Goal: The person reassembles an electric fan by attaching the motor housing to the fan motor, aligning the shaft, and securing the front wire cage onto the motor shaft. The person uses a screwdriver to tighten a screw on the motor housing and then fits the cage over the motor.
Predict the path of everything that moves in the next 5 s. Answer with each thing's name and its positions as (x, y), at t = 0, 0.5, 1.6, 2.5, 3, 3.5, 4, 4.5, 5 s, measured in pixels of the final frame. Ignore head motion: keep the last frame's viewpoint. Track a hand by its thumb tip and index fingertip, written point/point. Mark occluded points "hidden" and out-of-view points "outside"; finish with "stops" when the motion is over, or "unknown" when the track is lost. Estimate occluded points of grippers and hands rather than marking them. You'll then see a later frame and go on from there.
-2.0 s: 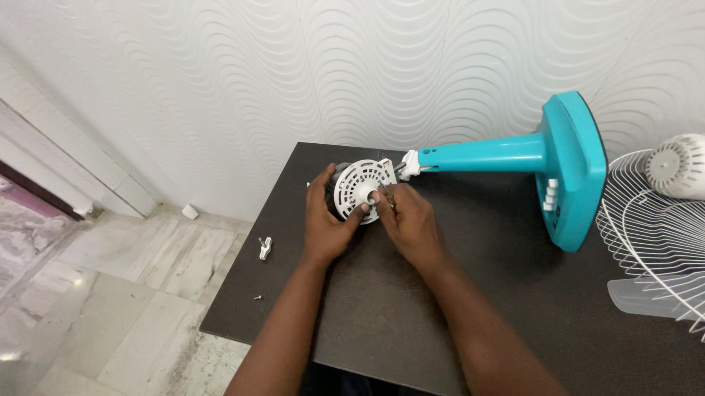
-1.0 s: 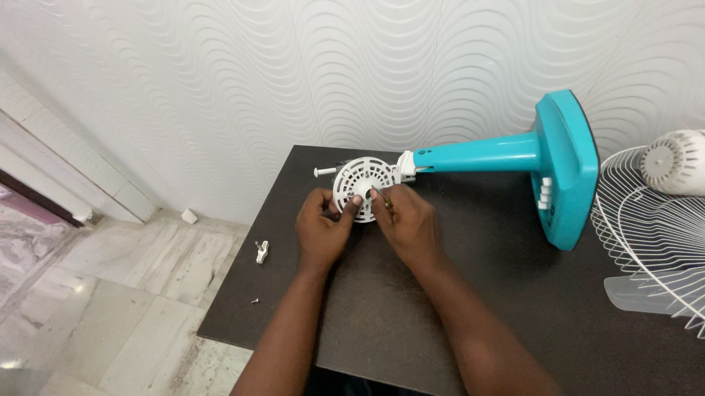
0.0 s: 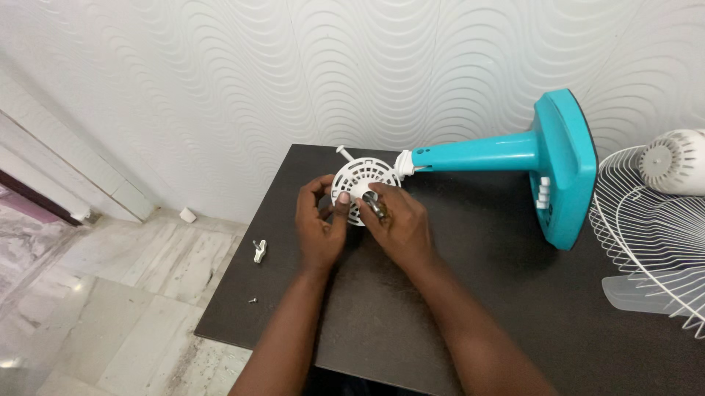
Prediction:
yellow-handled screwdriver: (380, 208) (409, 195) (389, 204) (389, 203) (397, 205) (399, 204) (398, 202) (405, 197) (413, 192)
left hand: (346, 194)/(333, 178) (362, 203)/(348, 189) (308, 273)/(315, 253) (309, 264)/(313, 256) (359, 205)/(368, 191) (369, 206)/(367, 195) (367, 204)/(334, 176) (365, 203)/(349, 198) (368, 208)/(356, 206)
right hand: (360, 202)/(372, 183) (379, 189)/(392, 197) (365, 204)/(384, 205) (369, 205)/(384, 206) (374, 208)/(384, 197) (373, 203)/(378, 199) (372, 199)/(375, 197) (377, 194)/(381, 191) (382, 197)/(385, 195)

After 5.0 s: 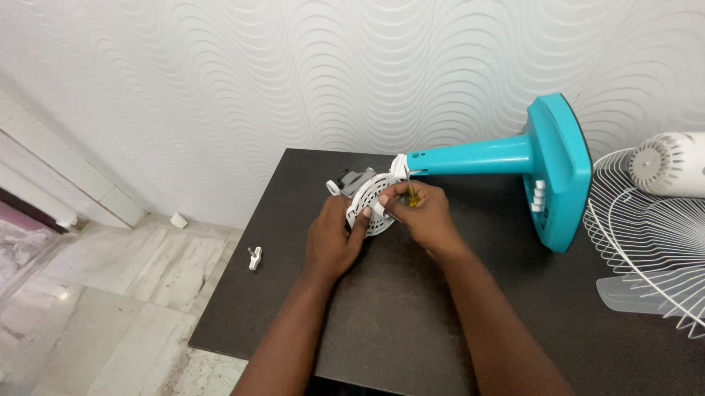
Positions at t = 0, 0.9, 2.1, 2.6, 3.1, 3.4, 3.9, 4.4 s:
fan motor with white perforated plate: (366, 195) (364, 196) (348, 188) stops
yellow-handled screwdriver: (412, 195) (412, 193) (396, 187) (397, 197) stops
left hand: (368, 210)/(355, 209) (370, 212)/(358, 211) (350, 198)/(338, 200) (350, 199)/(336, 201) (350, 198)/(338, 201) (350, 199)/(337, 203) (350, 199)/(334, 199) (355, 196)/(331, 205)
right hand: (381, 200)/(384, 198) (378, 199)/(385, 200) (395, 194)/(403, 170) (387, 200)/(392, 188) (387, 203)/(388, 187) (386, 204)/(388, 187) (386, 203)/(390, 188) (389, 200)/(396, 188)

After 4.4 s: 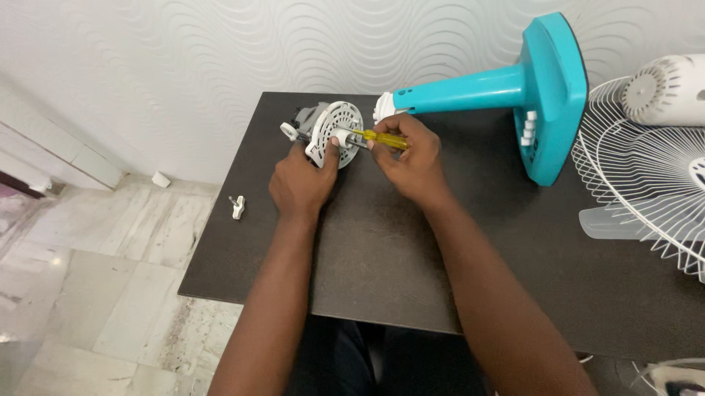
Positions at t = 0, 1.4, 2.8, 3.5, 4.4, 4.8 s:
left hand: (337, 141)/(313, 153) (338, 150)/(321, 168) (339, 151)/(320, 171) (337, 150)/(319, 169) (340, 152)/(320, 175) (339, 151)/(321, 168)
right hand: (373, 144)/(381, 131) (372, 137)/(389, 135) (362, 144)/(384, 148) (369, 135)/(385, 138) (368, 142)/(383, 139) (370, 145)/(386, 127)

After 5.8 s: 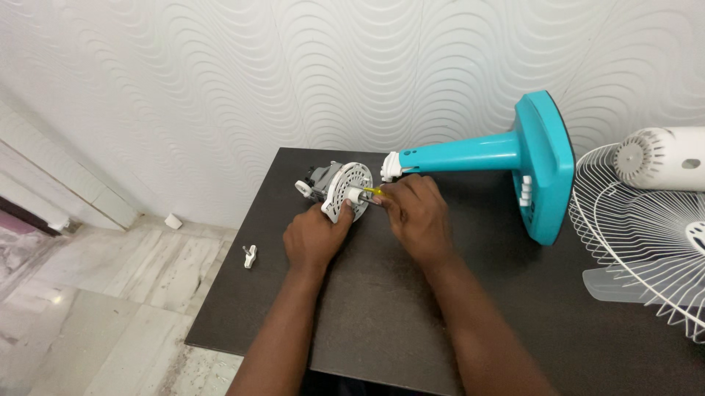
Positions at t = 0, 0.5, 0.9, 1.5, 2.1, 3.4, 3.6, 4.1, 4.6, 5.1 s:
yellow-handled screwdriver: (376, 191) (383, 193) (370, 195) (380, 193) (386, 195) (395, 198) (395, 199) (387, 199) (383, 199) (383, 190)
right hand: (376, 199)/(384, 188) (382, 198)/(385, 187) (376, 194)/(386, 192) (379, 201)/(382, 187) (375, 201)/(389, 186) (373, 191)/(385, 191) (373, 193)/(387, 195) (373, 199)/(382, 191) (379, 189)/(389, 200) (391, 178)/(390, 199)

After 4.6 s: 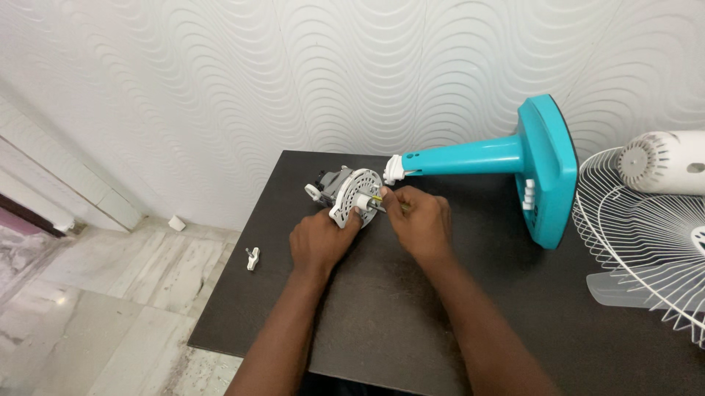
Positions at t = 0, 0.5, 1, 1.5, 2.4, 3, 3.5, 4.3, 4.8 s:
fan motor with white perforated plate: (348, 194) (347, 194) (332, 187) (330, 183) (350, 189) (348, 190) (350, 189) stops
yellow-handled screwdriver: (387, 201) (384, 191) (387, 209) (385, 224) (401, 247) (403, 251) (409, 240) stops
left hand: (358, 211)/(337, 224) (355, 208)/(336, 230) (320, 194)/(328, 217) (316, 189)/(327, 213) (352, 199)/(339, 224) (356, 207)/(337, 223) (356, 204)/(331, 221) (457, 206)/(443, 199) (469, 196)/(464, 196)
right hand: (382, 190)/(392, 201) (394, 179)/(393, 200) (392, 218)/(401, 213) (387, 237)/(400, 231) (384, 242)/(400, 235) (385, 233)/(402, 238) (402, 228)/(404, 224) (456, 186)/(431, 199) (475, 195)/(448, 191)

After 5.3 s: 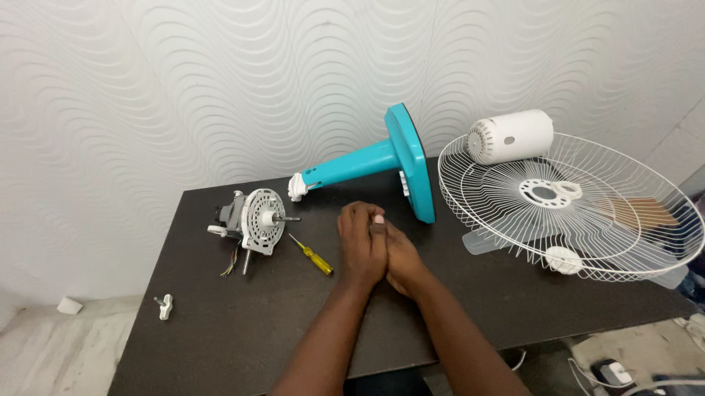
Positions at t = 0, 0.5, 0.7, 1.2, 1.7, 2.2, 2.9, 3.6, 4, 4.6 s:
white vented motor cover: (510, 136) (510, 136) (510, 136) (506, 133) (502, 134) (500, 132) (495, 130) (488, 132) (476, 142) (480, 145)
left hand: (379, 218)/(379, 212) (400, 226)/(400, 220) (400, 225)/(400, 222) (402, 227)/(402, 225) (409, 231)/(405, 232) (408, 228)/(404, 229) (412, 228)/(407, 232) (415, 232)/(409, 233) (433, 250)/(435, 220) (409, 225)/(406, 208)
right hand: (377, 225)/(364, 220) (438, 201)/(440, 216) (470, 176)/(478, 184) (466, 167)/(498, 127) (469, 164)/(486, 113) (469, 160)/(487, 116) (468, 155)/(497, 109) (463, 153)/(504, 102) (464, 166)/(488, 119) (489, 132)/(507, 122)

